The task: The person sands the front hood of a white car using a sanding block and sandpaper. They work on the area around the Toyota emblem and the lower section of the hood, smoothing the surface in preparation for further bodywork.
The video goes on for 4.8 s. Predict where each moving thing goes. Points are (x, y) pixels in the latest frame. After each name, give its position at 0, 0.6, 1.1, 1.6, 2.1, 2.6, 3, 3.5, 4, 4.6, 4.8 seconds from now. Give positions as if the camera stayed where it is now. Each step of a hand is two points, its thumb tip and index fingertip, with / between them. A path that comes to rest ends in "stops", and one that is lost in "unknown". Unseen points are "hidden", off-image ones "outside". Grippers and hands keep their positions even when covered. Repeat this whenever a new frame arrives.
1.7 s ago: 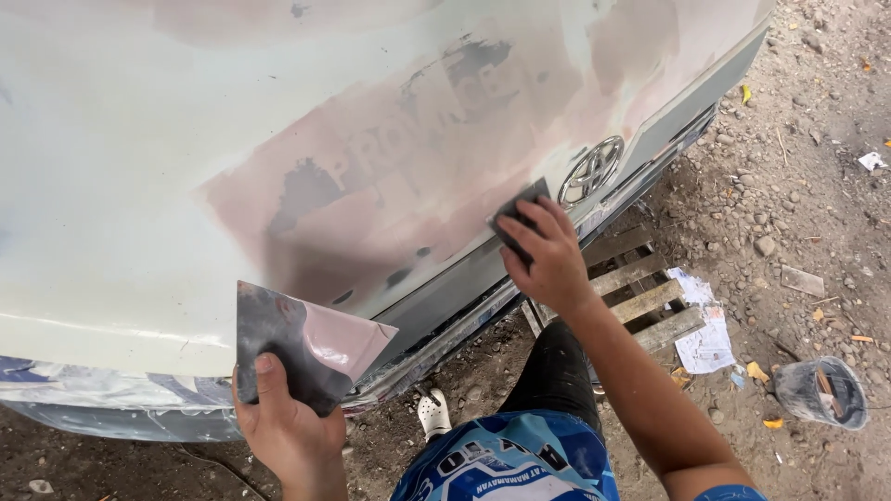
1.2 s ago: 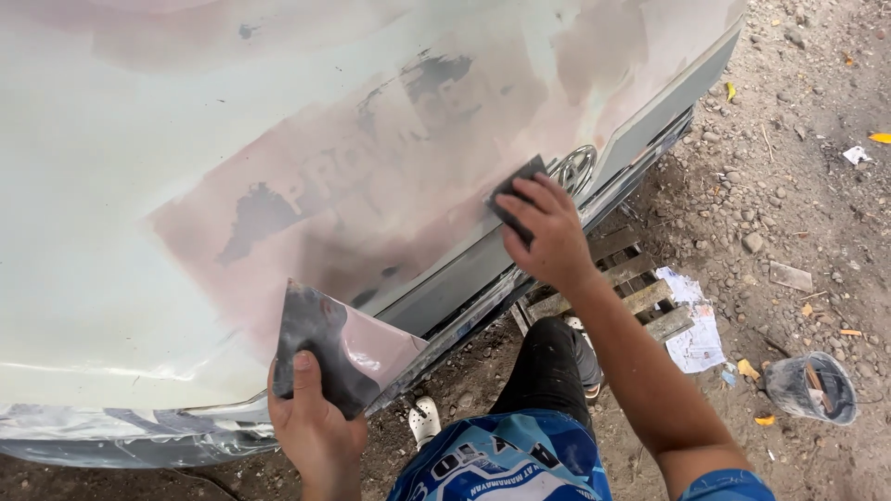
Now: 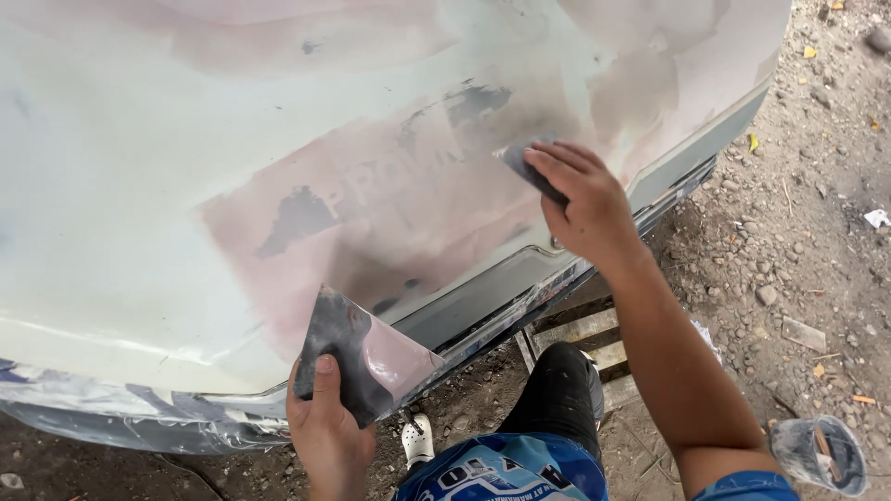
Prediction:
large metal plate with pink filler: (362, 356) (353, 354) (377, 350) (403, 334) (417, 324) (435, 333) (444, 327) (441, 310) (451, 272) (403, 291) (412, 296)
small dark spreader (sanding block): (535, 167) (511, 111) (515, 88) (559, 173) (557, 236) (555, 73) (565, 138) (577, 231) (579, 276) (588, 146) (605, 51)
left hand: (322, 358)/(329, 339) (316, 356)/(326, 337) (343, 348)/(355, 329) (370, 328)/(380, 312) (385, 318)/(395, 302) (407, 326)/(415, 307) (417, 318)/(428, 300) (415, 301)/(417, 288) (414, 265)/(415, 246) (367, 297)/(367, 277) (375, 296)/(378, 281)
right hand: (543, 186)/(527, 152) (531, 130)/(505, 101) (540, 96)/(511, 77) (567, 203)/(546, 172) (559, 263)/(548, 234) (582, 85)/(555, 58) (577, 166)/(557, 136) (581, 255)/(568, 226) (567, 308)/(555, 276) (601, 169)/(579, 140) (623, 64)/(599, 45)

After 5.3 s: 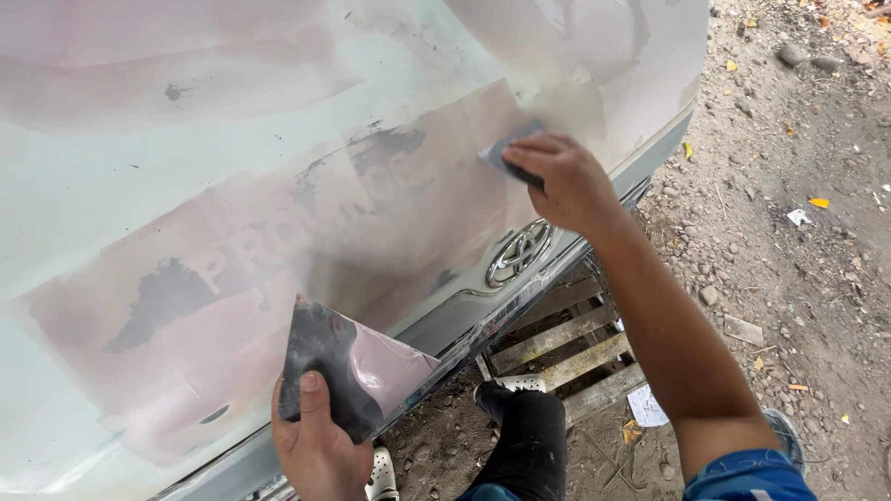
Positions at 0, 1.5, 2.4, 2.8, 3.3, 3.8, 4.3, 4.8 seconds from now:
large metal plate with pink filler: (349, 370) (328, 399) (322, 408) (311, 415) (339, 415) (379, 383) (401, 369) (410, 366)
small dark spreader (sanding block): (517, 153) (459, 168) (428, 145) (429, 146) (482, 260) (539, 263) (548, 229) (566, 236)
left hand: (308, 374)/(313, 351) (285, 407)/(294, 384) (276, 419)/(284, 394) (266, 426)/(277, 397) (294, 422)/(306, 396) (339, 386)/(348, 362) (361, 370)/(375, 346) (371, 364)/(385, 341)
right hand: (528, 178)/(505, 153) (479, 190)/(452, 165) (454, 173)/(422, 142) (447, 170)/(419, 144) (487, 292)/(467, 262) (567, 252)/(554, 247) (550, 207)/(545, 212) (584, 223)/(584, 224)

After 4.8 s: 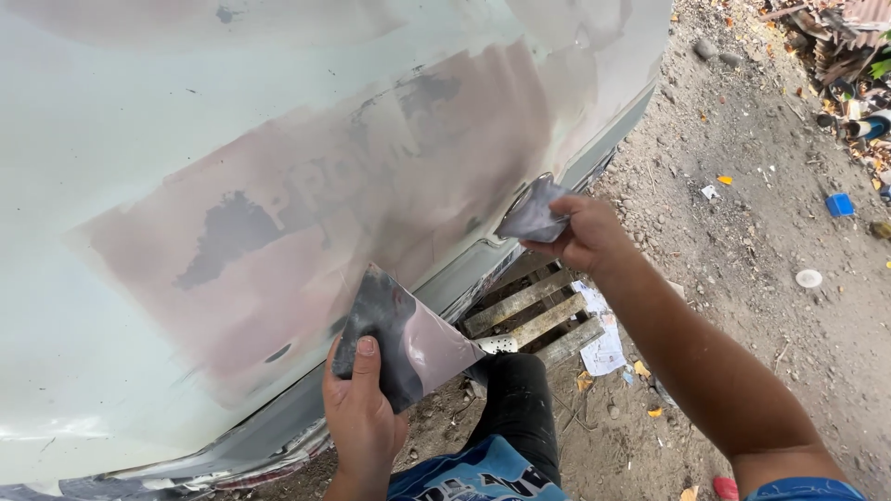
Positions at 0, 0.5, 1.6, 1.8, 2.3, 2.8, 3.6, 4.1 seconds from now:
large metal plate with pink filler: (401, 338) (399, 349) (470, 372) (461, 383) (436, 376) (429, 357) (443, 300) (438, 303)
small dark spreader (sanding block): (536, 213) (505, 206) (501, 390) (490, 404) (508, 398) (493, 386) (559, 241) (508, 178)
left hand: (364, 337)/(373, 316) (360, 346)/(367, 325) (462, 387)/(464, 356) (444, 390)/(443, 358) (398, 356)/(408, 343) (402, 362)/(396, 336) (421, 304)/(408, 288) (418, 311)/(404, 302)
right hand: (554, 199)/(551, 202) (513, 182)/(505, 185) (495, 447)/(477, 412) (491, 459)/(467, 430) (515, 444)/(492, 406) (485, 446)/(481, 407) (561, 260)/(549, 232) (501, 212)/(493, 183)

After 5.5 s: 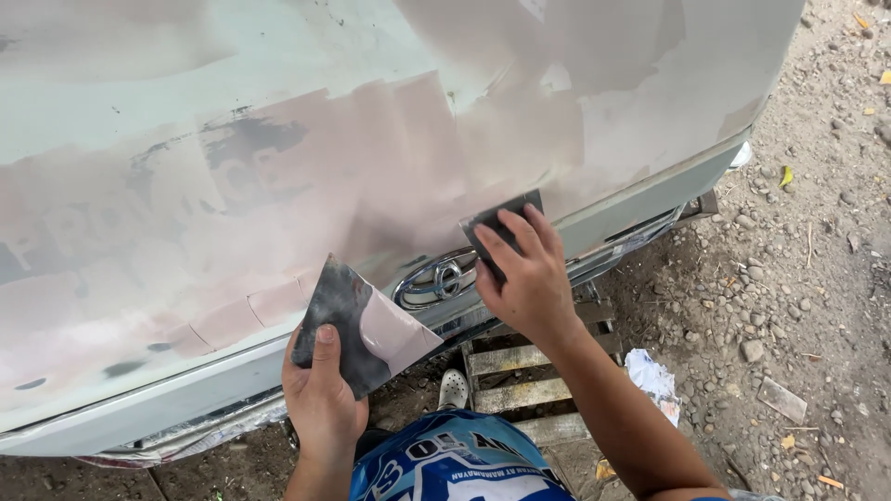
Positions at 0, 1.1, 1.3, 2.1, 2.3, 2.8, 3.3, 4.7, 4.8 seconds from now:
large metal plate with pink filler: (359, 330) (437, 324) (427, 297) (400, 332) (399, 335) (406, 323) (413, 319) (422, 327) (394, 330)
small dark spreader (sanding block): (504, 231) (516, 358) (543, 313) (525, 205) (517, 209) (548, 195) (565, 216) (522, 328) (524, 333)
left hand: (323, 326)/(333, 305) (396, 308)/(403, 292) (388, 304)/(390, 281) (368, 348)/(370, 319) (371, 350)/(372, 321) (378, 339)/(382, 309) (384, 330)/(388, 301) (382, 325)/(392, 305) (363, 336)/(369, 309)
right hand: (486, 264)/(483, 228) (524, 381)/(495, 349) (541, 354)/(530, 314) (549, 226)/(531, 234) (555, 222)/(539, 234) (566, 226)/(543, 225) (572, 246)/(543, 240) (537, 363)/(512, 321) (522, 364)/(504, 320)

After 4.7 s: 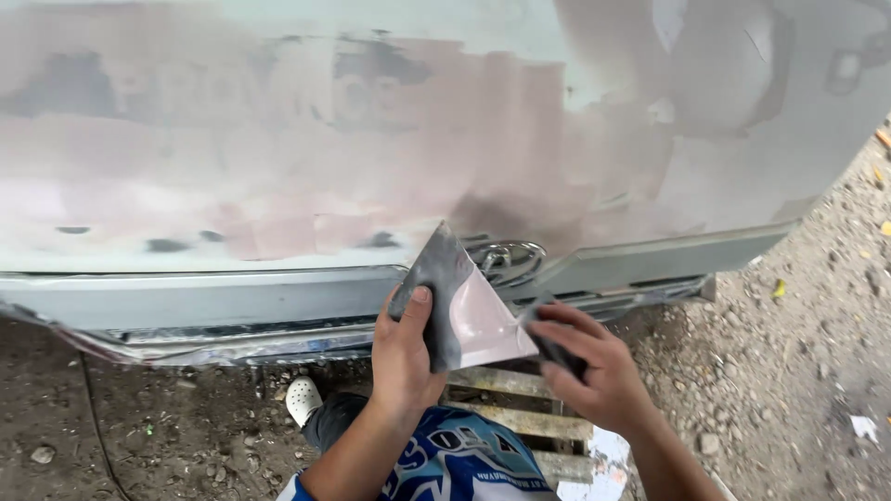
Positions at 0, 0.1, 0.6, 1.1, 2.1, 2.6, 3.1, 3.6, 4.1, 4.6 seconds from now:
large metal plate with pink filler: (457, 306) (433, 300) (241, 282) (167, 283) (230, 338) (236, 342) (234, 337) (221, 342) (213, 341) (209, 343)
small dark spreader (sanding block): (550, 335) (557, 338) (425, 360) (408, 295) (405, 272) (375, 235) (371, 282) (345, 232) (348, 278) (319, 254)
left hand: (422, 292)/(433, 278) (404, 295)/(413, 273) (190, 297)/(200, 277) (137, 316)/(124, 293) (192, 311)/(222, 303) (201, 314)/(230, 307) (199, 308)/(227, 302) (187, 313)/(220, 305) (179, 313)/(213, 305) (177, 314)/(213, 305)
right hand: (557, 372)/(543, 326) (546, 368)/(542, 320) (461, 375)/(430, 328) (397, 322)/(402, 287) (394, 301)/(388, 261) (365, 273)/(357, 224) (361, 314)/(353, 271) (338, 275)/(326, 222) (338, 306)/(328, 264) (313, 298)/(299, 243)

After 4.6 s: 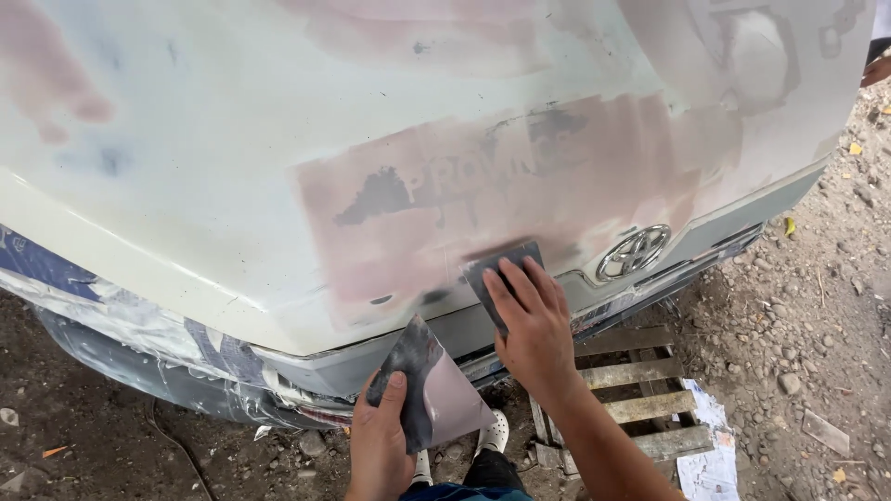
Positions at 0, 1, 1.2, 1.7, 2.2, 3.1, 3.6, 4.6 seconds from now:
large metal plate with pink filler: (425, 388) (419, 384) (420, 392) (396, 411) (354, 405) (344, 403) (340, 398) (343, 387)
small dark spreader (sanding block): (504, 280) (530, 339) (542, 358) (483, 305) (483, 286) (480, 326) (449, 259) (424, 152)
left hand: (394, 370)/(408, 356) (383, 371)/(394, 355) (382, 378)/(393, 362) (362, 396)/(371, 379) (320, 384)/(334, 369) (311, 382)/(325, 367) (306, 377)/(322, 363) (310, 369)/(325, 353)
right hand: (502, 320)/(491, 274) (528, 360)/(526, 323) (540, 373)/(539, 336) (485, 346)/(472, 297) (482, 313)/(470, 271) (475, 356)/(464, 317) (453, 301)/(437, 250) (445, 173)/(415, 144)

